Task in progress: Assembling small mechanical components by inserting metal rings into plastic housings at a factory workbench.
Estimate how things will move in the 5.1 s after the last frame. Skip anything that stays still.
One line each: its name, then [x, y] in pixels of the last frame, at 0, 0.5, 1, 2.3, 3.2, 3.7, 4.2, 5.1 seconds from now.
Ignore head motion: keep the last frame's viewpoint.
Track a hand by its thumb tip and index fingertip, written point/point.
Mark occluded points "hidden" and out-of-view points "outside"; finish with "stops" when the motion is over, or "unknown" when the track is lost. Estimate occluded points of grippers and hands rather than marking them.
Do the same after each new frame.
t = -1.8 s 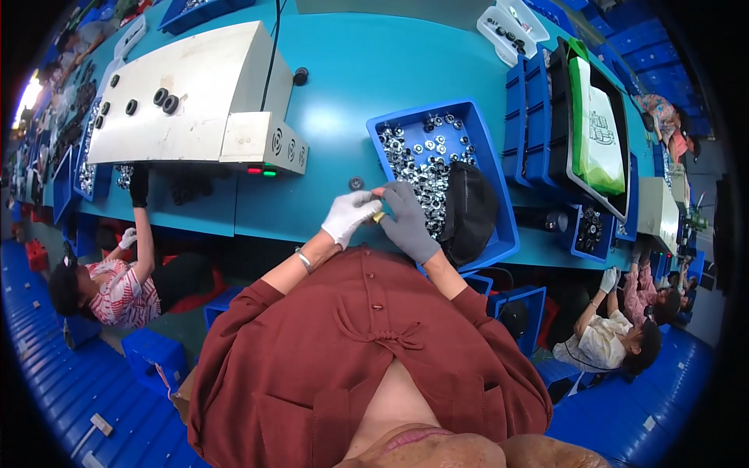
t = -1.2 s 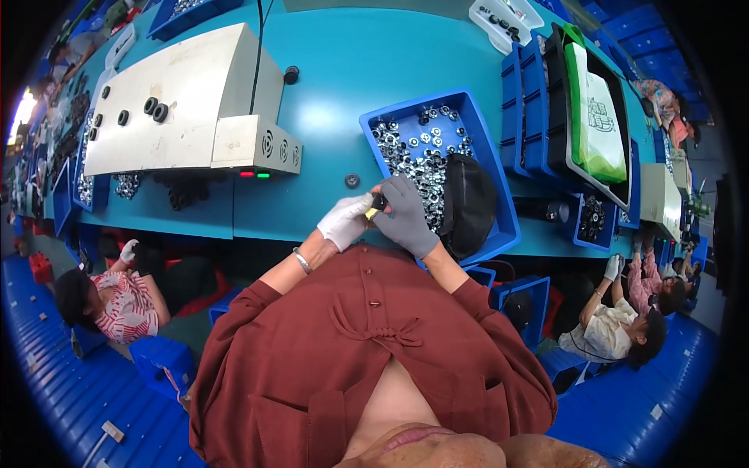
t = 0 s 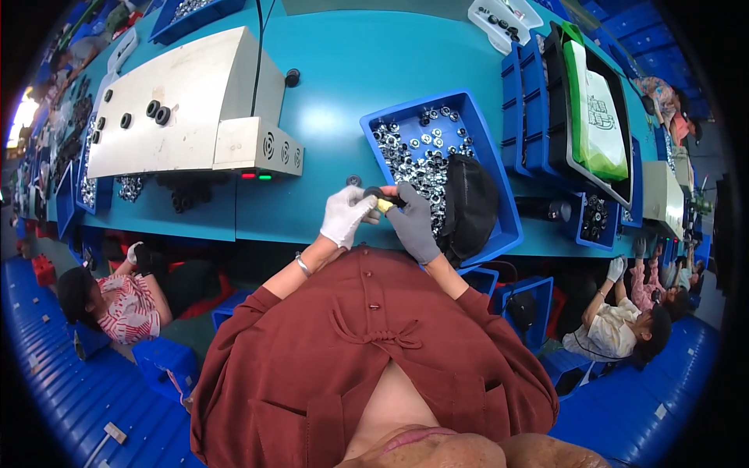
right hand: [387, 206]/[383, 194] [387, 207]/[378, 194] [387, 208]/[377, 195] [375, 220]/[373, 203] [375, 220]/[376, 202] [378, 218]/[377, 202] [382, 219]/[378, 201] [386, 214]/[381, 200]

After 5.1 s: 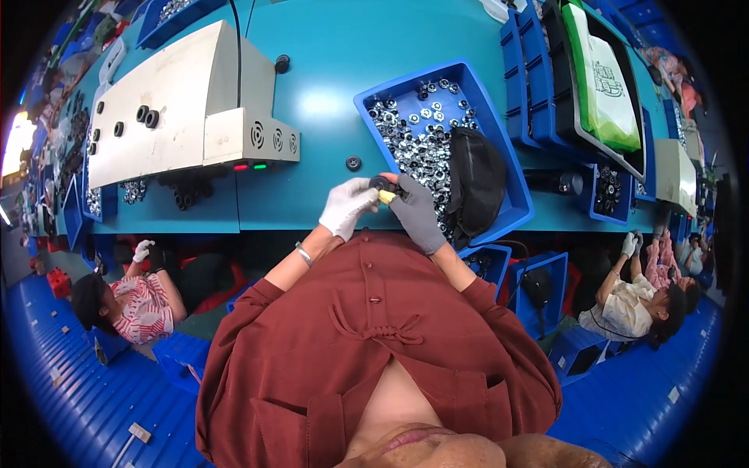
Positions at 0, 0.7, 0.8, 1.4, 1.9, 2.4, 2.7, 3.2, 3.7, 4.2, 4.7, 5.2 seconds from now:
black plastic wheel housing with metal insert: [378, 185] [379, 192] [379, 193] [375, 186] [370, 183] [370, 182] [373, 184] [371, 186] [357, 187] [350, 197] [365, 197] [372, 189]
left hand: [375, 190]/[379, 186] [372, 191]/[373, 192] [370, 191]/[372, 193] [370, 189]/[374, 184] [365, 187]/[373, 180] [360, 178]/[374, 176] [363, 180]/[376, 179] [370, 191]/[375, 184] [355, 187]/[359, 187] [340, 192]/[351, 200] [359, 194]/[362, 198] [367, 188]/[369, 191]
right hand: [387, 194]/[382, 180] [391, 192]/[378, 186] [390, 193]/[377, 187] [391, 190]/[377, 183] [386, 192]/[377, 181] [391, 187]/[386, 170] [392, 182]/[379, 180] [382, 186]/[375, 184] [375, 184]/[360, 181] [361, 203]/[352, 190] [369, 209]/[365, 188] [385, 195]/[380, 187]

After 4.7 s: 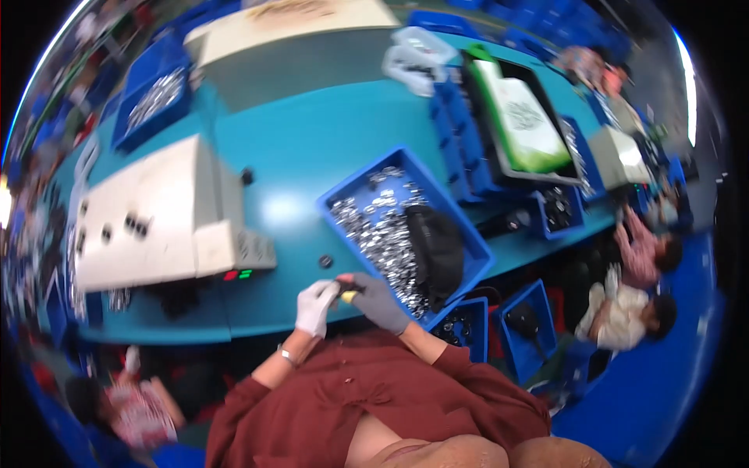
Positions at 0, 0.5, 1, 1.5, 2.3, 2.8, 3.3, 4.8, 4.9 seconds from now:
black plastic wheel housing with metal insert: [342, 287] [346, 278] [335, 280] [341, 266] [354, 263] [351, 269] [354, 274] [353, 287] [352, 286]
left hand: [336, 285]/[339, 289] [341, 279]/[344, 281] [330, 272]/[335, 273] [336, 265]/[343, 260] [345, 260]/[357, 259] [335, 261]/[352, 256] [339, 267]/[356, 263] [352, 294]/[350, 285] [351, 294]/[349, 284]
right hand: [348, 297]/[340, 279] [359, 281]/[352, 275] [344, 288]/[339, 270] [346, 279]/[343, 263] [354, 276]/[354, 253] [356, 279]/[352, 259] [360, 282]/[356, 267] [371, 288]/[355, 280] [370, 287]/[354, 281]

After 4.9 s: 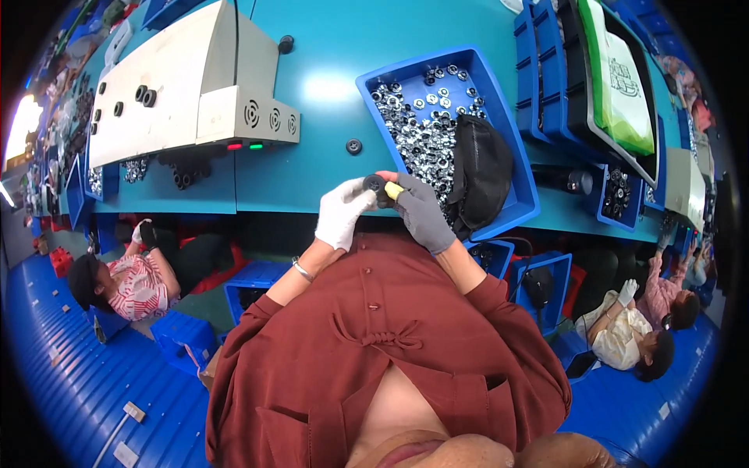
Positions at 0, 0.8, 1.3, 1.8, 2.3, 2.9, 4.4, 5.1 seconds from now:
black plastic wheel housing with metal insert: [374, 184] [348, 192] [348, 196] [346, 190] [349, 185] [349, 178] [364, 141] [364, 141]
left hand: [370, 191]/[372, 180] [355, 202]/[353, 195] [356, 206]/[354, 200] [339, 182]/[350, 189] [340, 179]/[350, 188] [342, 173]/[351, 178] [206, 139]/[200, 134] [275, 174]/[294, 154]
right hand: [393, 190]/[378, 178] [362, 189]/[359, 191] [361, 185]/[360, 192] [362, 196]/[352, 181] [364, 191]/[354, 176] [367, 183]/[354, 167] [418, 142]/[420, 126] [442, 128]/[443, 120]

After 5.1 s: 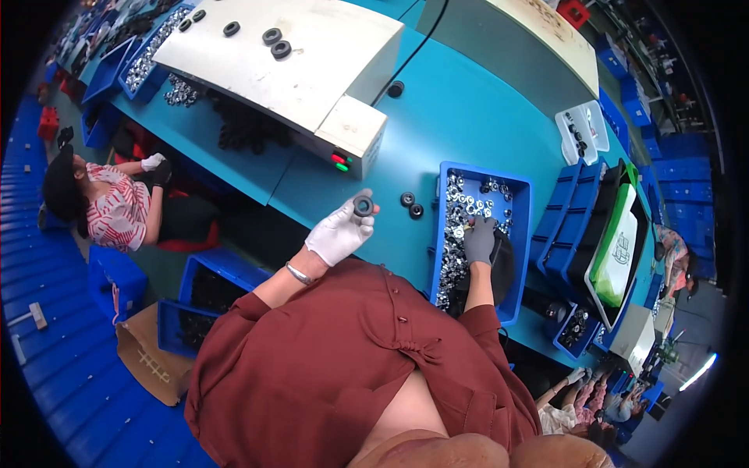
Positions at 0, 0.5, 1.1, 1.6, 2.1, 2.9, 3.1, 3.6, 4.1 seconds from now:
black plastic ring housing: [363, 206] [410, 215] [457, 226] [435, 209] [423, 203] [428, 203] [429, 207] [431, 209] [437, 229]
small silver metal ring insert: hidden hidden hidden hidden [441, 230] [428, 231] [429, 234] [463, 225] hidden
left hand: [346, 201]/[367, 192] [395, 215]/[417, 200] [446, 225]/[462, 214] [419, 206]/[445, 195] [409, 201]/[436, 187] [428, 222]/[427, 176] [428, 226]/[429, 188] [430, 226]/[435, 200] [437, 228]/[442, 213]
right hand: [470, 227]/[473, 222] [473, 232]/[472, 226] [469, 232]/[469, 227] [443, 230]/[442, 221] [432, 232]/[431, 223] [428, 238]/[425, 229] [427, 238]/[423, 231] [465, 231]/[464, 217] [450, 236]/[446, 224]

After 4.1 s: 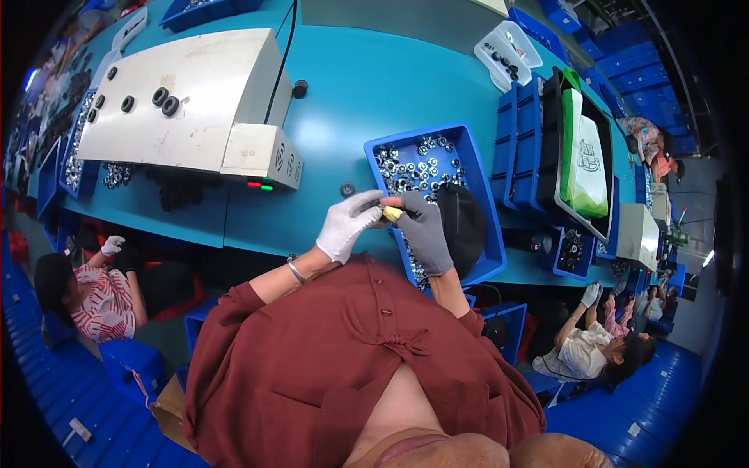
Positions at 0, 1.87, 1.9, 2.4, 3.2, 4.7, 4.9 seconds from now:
black plastic ring housing: [379, 211] [374, 217] [374, 217] [377, 209] [367, 210] stops
left hand: [378, 210]/[380, 193] [376, 218]/[374, 212] [376, 218]/[374, 212] [378, 213]/[377, 208] [373, 214]/[370, 209] stops
right hand: [394, 212]/[386, 203] [386, 229]/[384, 217] [386, 229]/[385, 216] [392, 221]/[389, 202] [386, 222]/[378, 204] [380, 221]/[370, 207] [382, 221]/[371, 205]

